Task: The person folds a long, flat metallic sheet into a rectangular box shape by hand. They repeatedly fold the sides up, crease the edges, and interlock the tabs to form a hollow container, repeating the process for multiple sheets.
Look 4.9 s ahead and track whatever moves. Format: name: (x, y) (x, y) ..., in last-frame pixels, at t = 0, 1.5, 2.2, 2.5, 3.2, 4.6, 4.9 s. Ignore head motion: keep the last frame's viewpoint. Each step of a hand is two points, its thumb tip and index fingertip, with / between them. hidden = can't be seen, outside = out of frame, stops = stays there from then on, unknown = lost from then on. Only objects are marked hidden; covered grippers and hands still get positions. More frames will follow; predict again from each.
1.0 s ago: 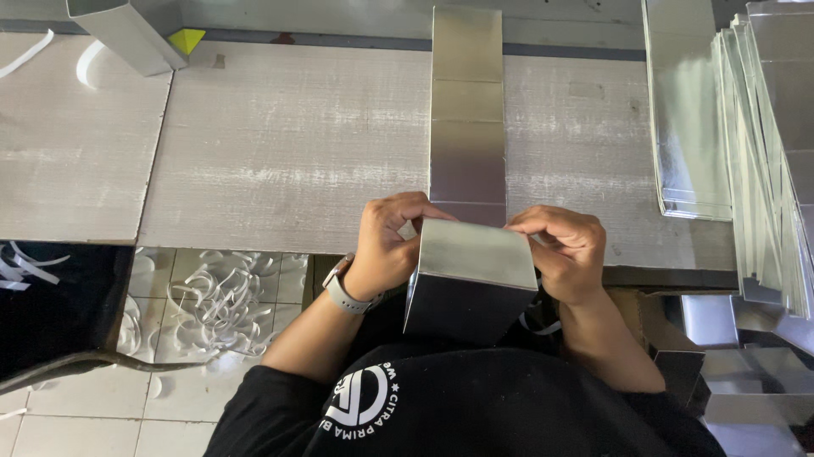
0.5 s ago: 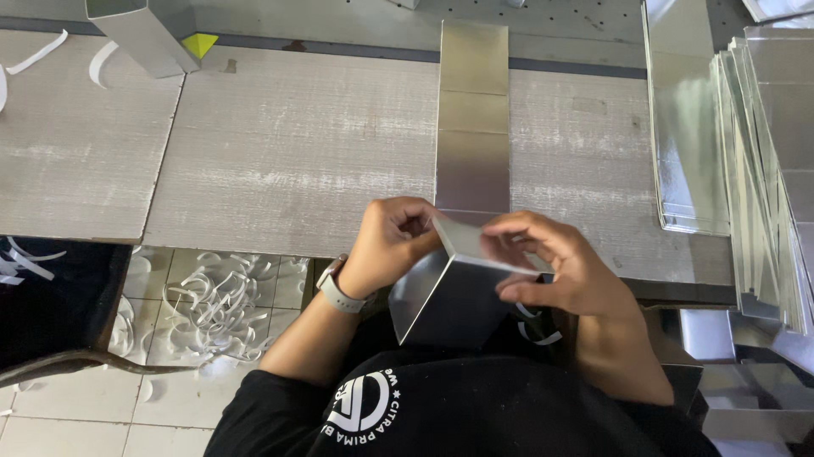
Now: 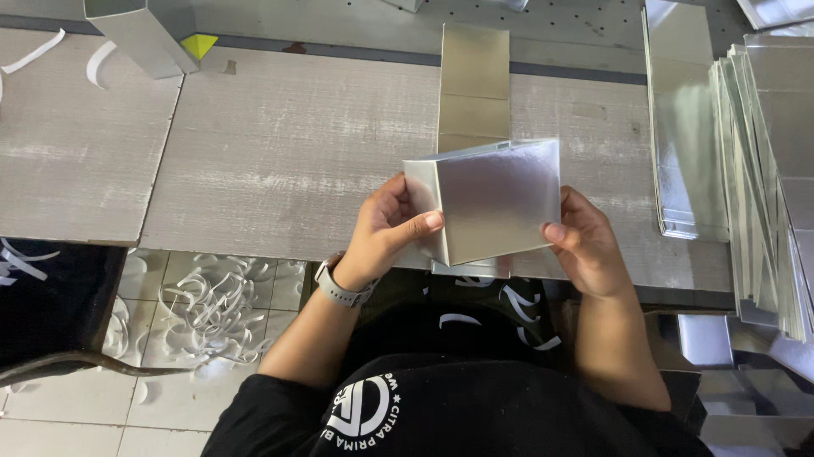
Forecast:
folded silver box sleeve: (483, 203) outside outside outside outside hidden hidden
long creased metallic sheet: (474, 108) (474, 108) (474, 108) (474, 108) (500, 153) (499, 177) (502, 186)
left hand: (442, 217)/(435, 197) (479, 250)/(470, 225) (473, 268)/(464, 240) (464, 292)/(460, 242) (461, 272)/(456, 245) (470, 239)/(435, 207) (460, 272)/(447, 259)
right hand: (546, 227)/(543, 211) (633, 30)/(584, 20) (502, 140)/(508, 112) (479, 278)/(490, 240) (486, 272)/(494, 249) (474, 267)/(517, 194) (490, 260)/(521, 178)

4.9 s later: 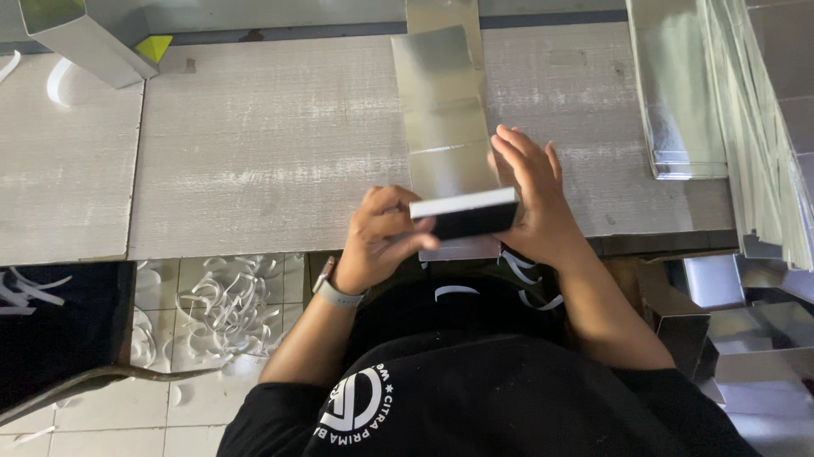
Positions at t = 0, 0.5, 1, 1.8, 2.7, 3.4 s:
long creased metallic sheet: (448, 152) (467, 159) (456, 155) (479, 138) (474, 184) (443, 120)
left hand: (440, 246)/(427, 235) (442, 218)/(423, 210) (439, 206)/(415, 211) (447, 209)/(434, 162) (416, 322)/(414, 209) (426, 217)/(461, 215)
right hand: (474, 230)/(494, 141) (480, 218)/(494, 210) (470, 222)/(490, 155) (492, 201)/(526, 159) (564, 172)/(585, 166) (478, 214)/(475, 214)

